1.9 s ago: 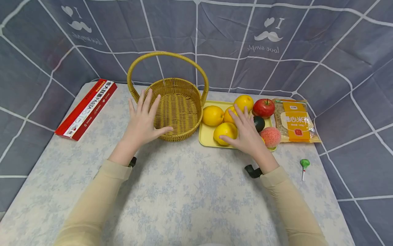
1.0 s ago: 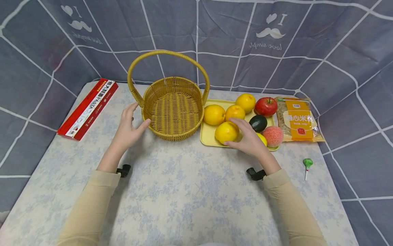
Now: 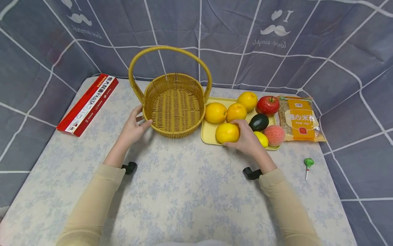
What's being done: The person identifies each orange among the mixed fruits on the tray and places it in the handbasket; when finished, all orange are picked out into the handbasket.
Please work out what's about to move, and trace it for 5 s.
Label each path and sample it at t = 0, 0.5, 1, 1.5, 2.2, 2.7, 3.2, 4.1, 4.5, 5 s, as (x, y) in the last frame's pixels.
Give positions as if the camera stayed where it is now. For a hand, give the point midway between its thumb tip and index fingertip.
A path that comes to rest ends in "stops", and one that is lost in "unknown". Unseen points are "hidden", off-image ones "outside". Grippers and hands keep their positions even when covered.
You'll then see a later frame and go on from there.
orange: (227, 133) (226, 129) (187, 108) (167, 107) (162, 109) stops
right hand: (226, 134) (224, 129) (185, 107) (165, 105) (161, 106) (163, 103) (171, 104) (239, 108) (243, 108) (240, 111)

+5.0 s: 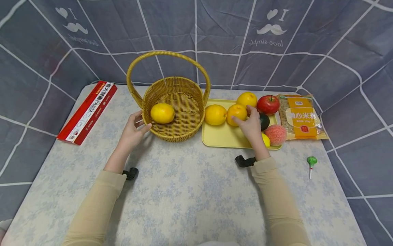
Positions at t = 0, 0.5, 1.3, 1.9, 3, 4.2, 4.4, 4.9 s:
orange: (236, 115) (237, 115) (237, 115) (230, 107) (169, 123) (160, 118) (160, 118) (167, 119)
right hand: (239, 111) (237, 112) (237, 113) (230, 104) (166, 121) (157, 115) (159, 116) (165, 115)

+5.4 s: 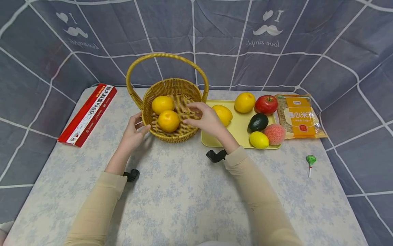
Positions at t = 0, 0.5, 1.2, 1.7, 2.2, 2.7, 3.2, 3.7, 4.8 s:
orange: (223, 115) (223, 115) (220, 115) (220, 115) (219, 116) (220, 116) (216, 111) (193, 109) (182, 107)
right hand: (183, 113) (215, 110) (223, 111) (220, 111) (219, 112) (220, 113) (216, 107) (193, 106) (180, 105)

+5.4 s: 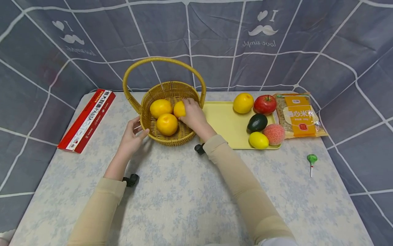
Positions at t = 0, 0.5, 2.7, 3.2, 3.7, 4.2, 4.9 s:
orange: (243, 103) (243, 103) (242, 103) (240, 105) (232, 105) (205, 114) (185, 120)
right hand: (178, 108) (184, 104) (241, 99) (239, 101) (233, 102) (204, 111) (182, 119)

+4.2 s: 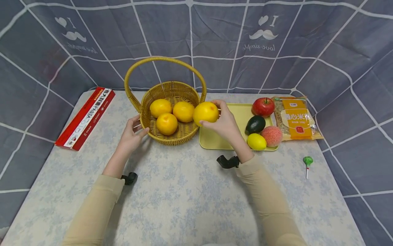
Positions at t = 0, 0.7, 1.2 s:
orange: (206, 114) (185, 120) (182, 121)
right hand: (205, 111) (182, 118) (179, 119)

